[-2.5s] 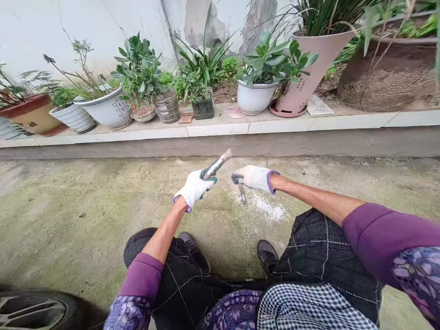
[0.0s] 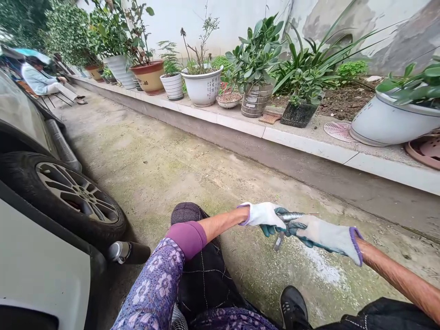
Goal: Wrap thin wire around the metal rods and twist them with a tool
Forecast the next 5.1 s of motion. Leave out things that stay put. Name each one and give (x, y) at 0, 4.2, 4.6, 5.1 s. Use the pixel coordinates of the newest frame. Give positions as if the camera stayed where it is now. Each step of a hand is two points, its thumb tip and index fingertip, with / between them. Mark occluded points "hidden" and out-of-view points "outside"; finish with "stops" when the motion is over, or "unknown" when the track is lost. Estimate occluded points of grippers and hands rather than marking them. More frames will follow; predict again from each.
rod wrapped with shiny silver wire: (286, 217) (279, 208) (300, 226) (289, 194)
slim knife-like metal tool: (279, 240) hidden hidden (311, 219)
left hand: (284, 233)/(290, 225) (276, 218)/(274, 215) (287, 236)/(291, 235) (290, 206)/(286, 199)

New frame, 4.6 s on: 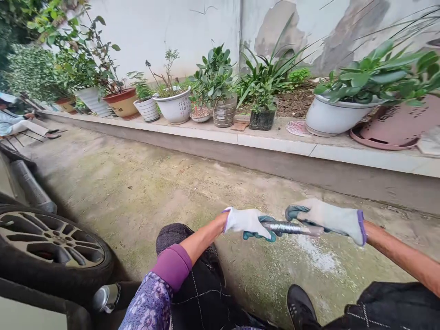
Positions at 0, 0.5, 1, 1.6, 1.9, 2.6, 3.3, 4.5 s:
rod wrapped with shiny silver wire: (282, 227) (268, 197) (279, 194) (277, 220) (281, 219) (273, 198) (271, 190) (266, 185)
slim knife-like metal tool: hidden (290, 218) (303, 228) (292, 229) (287, 230) (285, 227) (292, 227) (301, 239)
left hand: (272, 240)/(276, 238) (270, 208)/(266, 202) (277, 212)/(276, 207) (264, 225)/(267, 220) (272, 232)/(277, 224) (268, 208)/(267, 203) (270, 206)/(272, 196) (270, 200)/(269, 190)
right hand: (294, 218)/(294, 223) (290, 206)/(287, 210) (291, 202)/(288, 203) (292, 216)/(292, 218) (289, 207)/(290, 214) (284, 216)/(281, 216) (285, 221)/(285, 222) (289, 218)/(284, 219)

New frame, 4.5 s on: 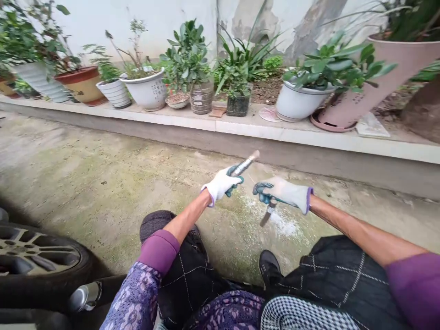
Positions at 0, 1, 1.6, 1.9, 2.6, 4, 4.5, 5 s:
rod wrapped with shiny silver wire: (241, 169) (262, 192) (240, 168) (235, 171) (254, 184) (160, 152) (148, 152) (204, 170)
slim knife-like metal tool: (268, 213) (298, 203) (272, 203) (277, 201) (265, 208) hidden hidden (272, 182)
left hand: (243, 182)/(243, 174) (259, 201)/(255, 197) (248, 164)/(249, 169) (244, 166)/(241, 168) (259, 192)/(259, 190) (155, 136)/(161, 138) (139, 140)/(145, 140) (207, 155)/(209, 156)
right hand: (259, 196)/(255, 198) (276, 179)/(270, 181) (271, 189)/(266, 190) (270, 189)/(263, 189) (265, 185)/(264, 189) unknown

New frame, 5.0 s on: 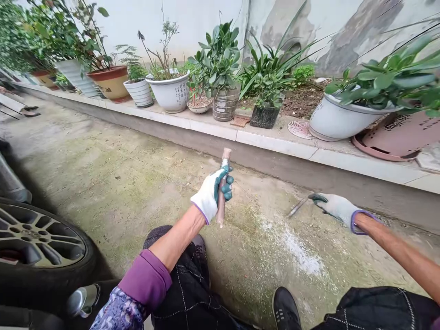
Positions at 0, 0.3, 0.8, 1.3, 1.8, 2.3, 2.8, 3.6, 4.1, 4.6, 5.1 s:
rod wrapped with shiny silver wire: (223, 185) (251, 204) (257, 195) (270, 195) (274, 211) (265, 187) (288, 213) (284, 214) (272, 202) (283, 202) (282, 194)
slim knife-like metal tool: (298, 206) hidden hidden hidden hidden hidden hidden hidden hidden (310, 225) (307, 227)
left hand: (228, 169)/(230, 170) (268, 196)/(265, 196) (258, 204)/(257, 199) (275, 208)/(275, 203) (269, 220)/(270, 212) (270, 199)/(268, 185) (290, 228)/(291, 211) (279, 226)/(282, 213) (269, 210)/(271, 200) (280, 216)/(283, 198) (284, 203)/(281, 195)
right hand: (306, 196)/(303, 198) (271, 197)/(263, 192) (288, 214)/(280, 215) (280, 207)/(274, 211) (295, 218)/(294, 221) (287, 216)/(279, 218) (308, 208)/(297, 207) (303, 211)/(294, 210) (288, 217)/(284, 220) (294, 204)/(291, 205) (294, 208)/(288, 211)

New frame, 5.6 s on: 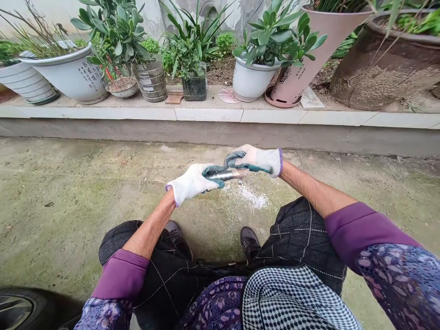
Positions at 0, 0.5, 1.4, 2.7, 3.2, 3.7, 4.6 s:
rod wrapped with shiny silver wire: (222, 175) (213, 159) (220, 173) (226, 212) (235, 219) (227, 204) (210, 175)
slim knife-like metal tool: (235, 183) (232, 186) hidden hidden hidden (259, 212) (249, 211)
left hand: (221, 185)/(222, 174) (220, 167)/(212, 162) (221, 188)/(220, 180) (213, 213)/(218, 207) (218, 223)/(224, 219) unknown
right hand: (231, 168)/(225, 168) (216, 158)/(225, 159) unknown

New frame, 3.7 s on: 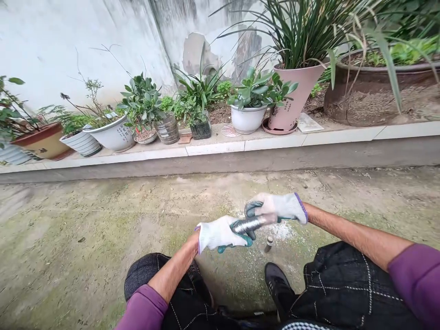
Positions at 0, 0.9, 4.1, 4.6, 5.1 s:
rod wrapped with shiny silver wire: (238, 235) (217, 206) hidden hidden (224, 201)
slim knife-like metal tool: (269, 243) (261, 242) (247, 220) (240, 227) (248, 212)
right hand: (251, 219)/(251, 221) (244, 215)/(247, 222) (235, 209)/(233, 211) (240, 208)/(239, 211) (232, 200)/(234, 201)

